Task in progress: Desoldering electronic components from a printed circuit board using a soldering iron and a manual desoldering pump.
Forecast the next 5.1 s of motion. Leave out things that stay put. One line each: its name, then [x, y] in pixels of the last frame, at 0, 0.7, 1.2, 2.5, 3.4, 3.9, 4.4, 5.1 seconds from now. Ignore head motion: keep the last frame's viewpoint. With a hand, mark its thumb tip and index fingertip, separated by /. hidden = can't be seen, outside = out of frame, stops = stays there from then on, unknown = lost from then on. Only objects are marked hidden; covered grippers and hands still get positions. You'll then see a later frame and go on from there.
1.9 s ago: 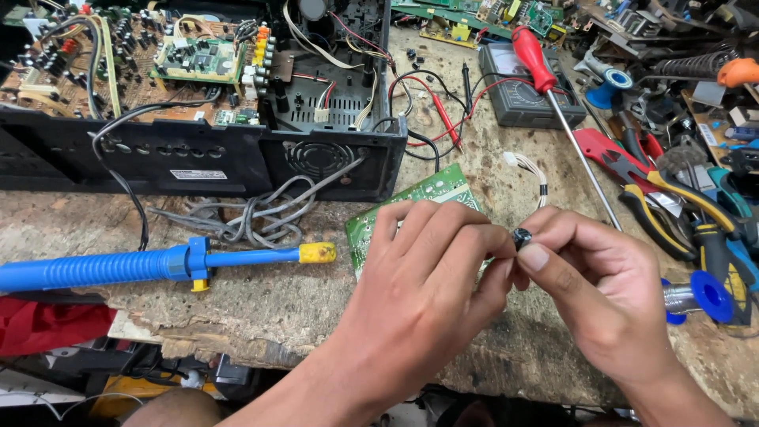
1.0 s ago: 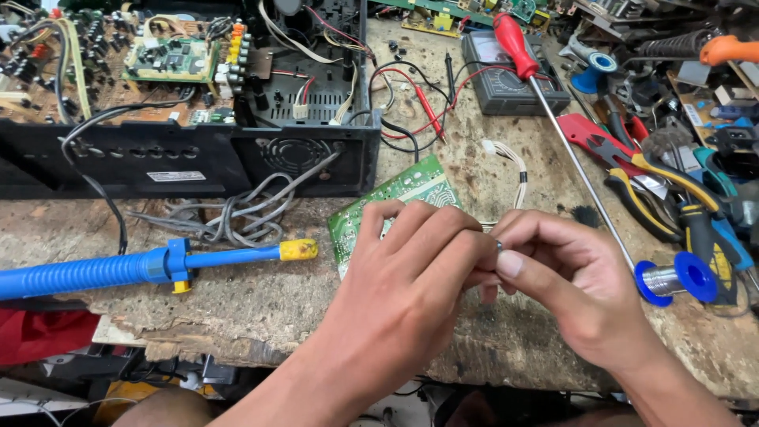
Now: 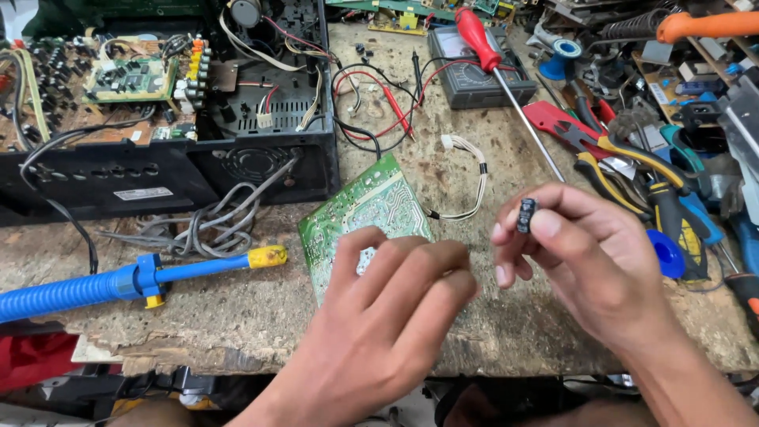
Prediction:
green and tan circuit board with yellow transformer and white wires: [368, 228] [368, 228] [368, 228] [365, 228] [406, 217] [452, 196] [396, 240] [377, 239]
small black cylindrical capacitor: [525, 216] [516, 228] [520, 191] [364, 101] stops
left hand: [455, 285]/[461, 282] [424, 290]/[434, 291] [353, 245]/[355, 249] [334, 269]/[310, 209] [389, 272]/[344, 195] [404, 248]/[379, 195] [222, 191]/[260, 175] [306, 259]/[303, 232]
right hand: [535, 219]/[510, 227] [516, 247]/[520, 225] [520, 210]/[505, 181] [435, 242]/[412, 220] [469, 211]/[466, 170] [507, 145]/[510, 144] [407, 356]/[393, 336] [412, 254]/[402, 204]

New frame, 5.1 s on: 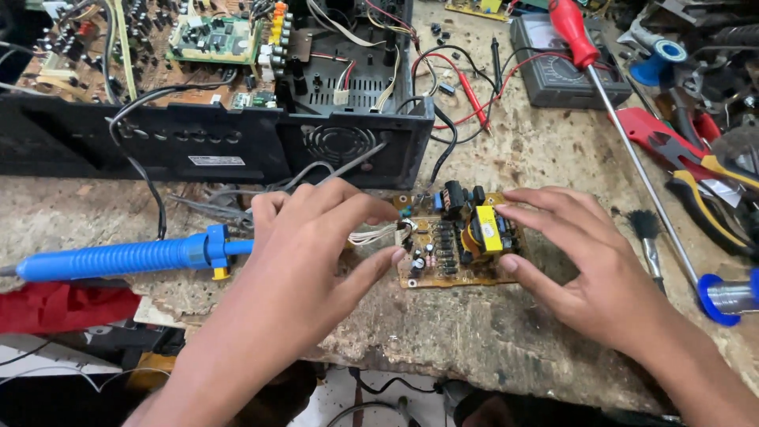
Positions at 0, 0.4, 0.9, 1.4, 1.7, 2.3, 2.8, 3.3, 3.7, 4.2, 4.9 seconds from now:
green and tan circuit board with yellow transformer and white wires: [458, 241] [474, 239] [476, 238] [478, 233] [508, 212] [509, 217] [509, 221] [508, 229] [509, 228] [509, 230] [530, 237]
left hand: [397, 257]/[395, 227] [376, 240]/[391, 230] [379, 226]/[390, 218] [363, 230]/[397, 225] [377, 247]/[416, 230] [361, 236]/[411, 224] [364, 244]/[409, 216] [380, 265]/[441, 218] [466, 282]/[462, 242] [458, 280]/[469, 246] [457, 284]/[492, 234]
right hand: [504, 265]/[499, 208] [574, 218]/[566, 185] [522, 261]/[508, 205] [511, 256]/[503, 196] [543, 246]/[542, 189] [549, 253]/[544, 191] [544, 256]/[542, 190] [538, 263]/[535, 202] [535, 263]/[533, 201] [537, 261]/[530, 200] [570, 231]/[550, 189]

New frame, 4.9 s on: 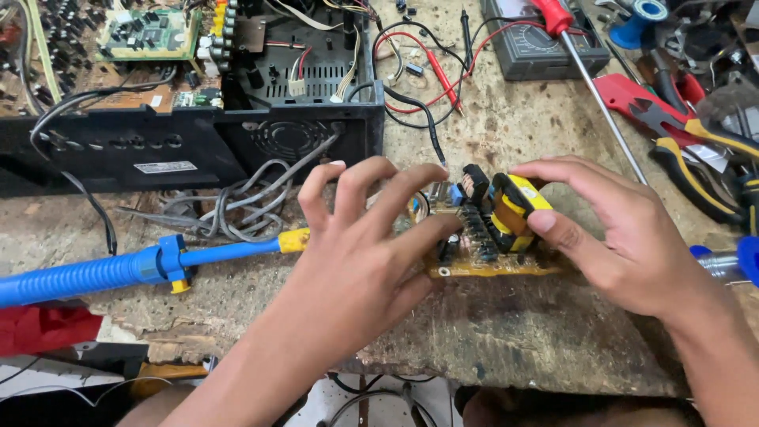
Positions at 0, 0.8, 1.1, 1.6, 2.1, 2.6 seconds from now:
green and tan circuit board with yellow transformer and white wires: [486, 229] [488, 235] [492, 232] [480, 216] [434, 218] [465, 205]
left hand: [422, 282]/[451, 226] [390, 252]/[445, 226] [405, 248]/[444, 202] [511, 287]/[403, 165] [465, 319]/[404, 133] [466, 295]/[474, 160]
right hand: [534, 218]/[514, 172] [530, 229]/[516, 181] [538, 211]/[507, 173] [551, 207]/[520, 175] [497, 283]/[482, 211] [564, 244]/[516, 199]

